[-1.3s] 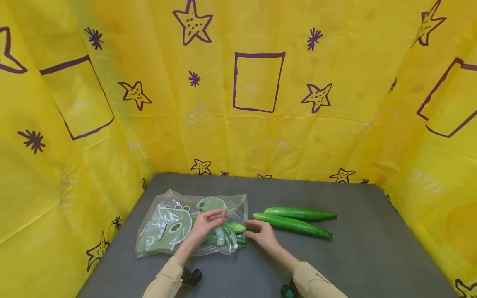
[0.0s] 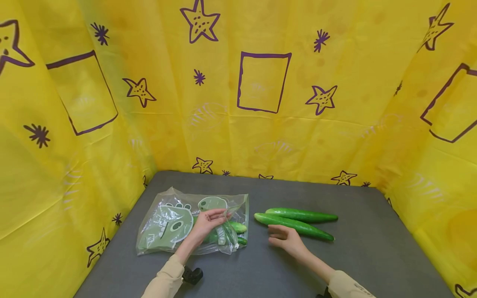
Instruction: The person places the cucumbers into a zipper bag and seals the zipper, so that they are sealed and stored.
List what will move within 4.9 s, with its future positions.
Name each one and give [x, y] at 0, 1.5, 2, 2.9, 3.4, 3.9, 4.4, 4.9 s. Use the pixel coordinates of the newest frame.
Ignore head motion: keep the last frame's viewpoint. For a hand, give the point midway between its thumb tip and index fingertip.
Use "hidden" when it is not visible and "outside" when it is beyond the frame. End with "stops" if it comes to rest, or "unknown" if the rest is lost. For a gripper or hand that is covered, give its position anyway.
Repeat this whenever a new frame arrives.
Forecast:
right hand: [265, 235] [330, 239] [329, 237] [321, 233] stops

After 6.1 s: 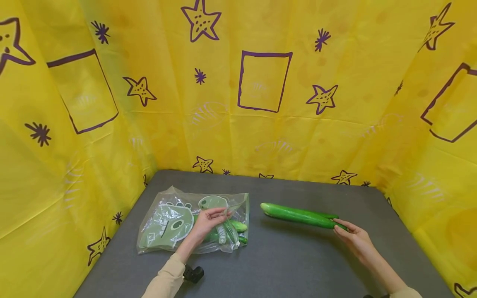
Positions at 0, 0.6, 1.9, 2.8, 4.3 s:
green cucumber: [300, 216] [300, 209] [271, 219] [257, 216] [232, 214]
right hand: [333, 225] [331, 217] [300, 220] [283, 218] [251, 215]

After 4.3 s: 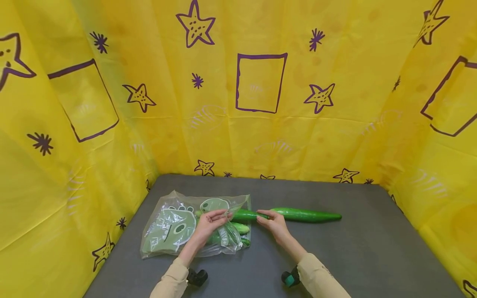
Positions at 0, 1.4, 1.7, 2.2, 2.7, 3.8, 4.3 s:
green cucumber: [233, 215] [218, 216] stops
right hand: [253, 216] [237, 220] [237, 220] [238, 220] [240, 220] [248, 222] [254, 224]

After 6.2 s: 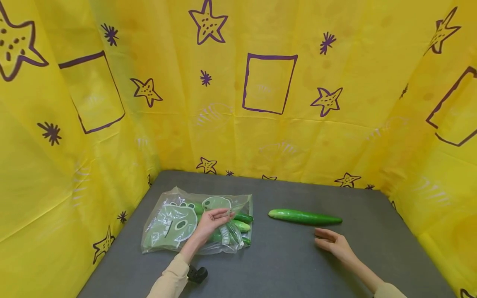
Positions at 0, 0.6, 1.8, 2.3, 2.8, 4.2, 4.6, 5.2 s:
right hand: [313, 236] [337, 230] [342, 221] [337, 222] [332, 230] [338, 227] unknown

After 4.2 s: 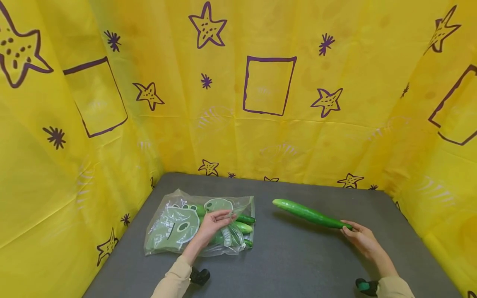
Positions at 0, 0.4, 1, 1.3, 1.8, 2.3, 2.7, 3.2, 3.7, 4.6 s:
green cucumber: [312, 216] [307, 216] [299, 216] [296, 216] [289, 217] [281, 216] [272, 215] [261, 212] [246, 210] [236, 206]

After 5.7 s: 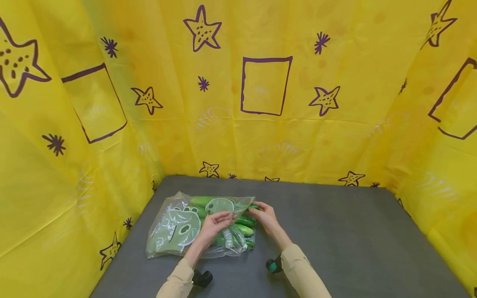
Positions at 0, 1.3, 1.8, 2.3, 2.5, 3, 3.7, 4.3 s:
left hand: [228, 219] [229, 219] [230, 219] [231, 221] [233, 221] [236, 208] [255, 203] [254, 199]
right hand: [245, 207] [246, 210] [252, 215] [262, 226] [263, 232] [266, 243] [263, 257] [247, 275]

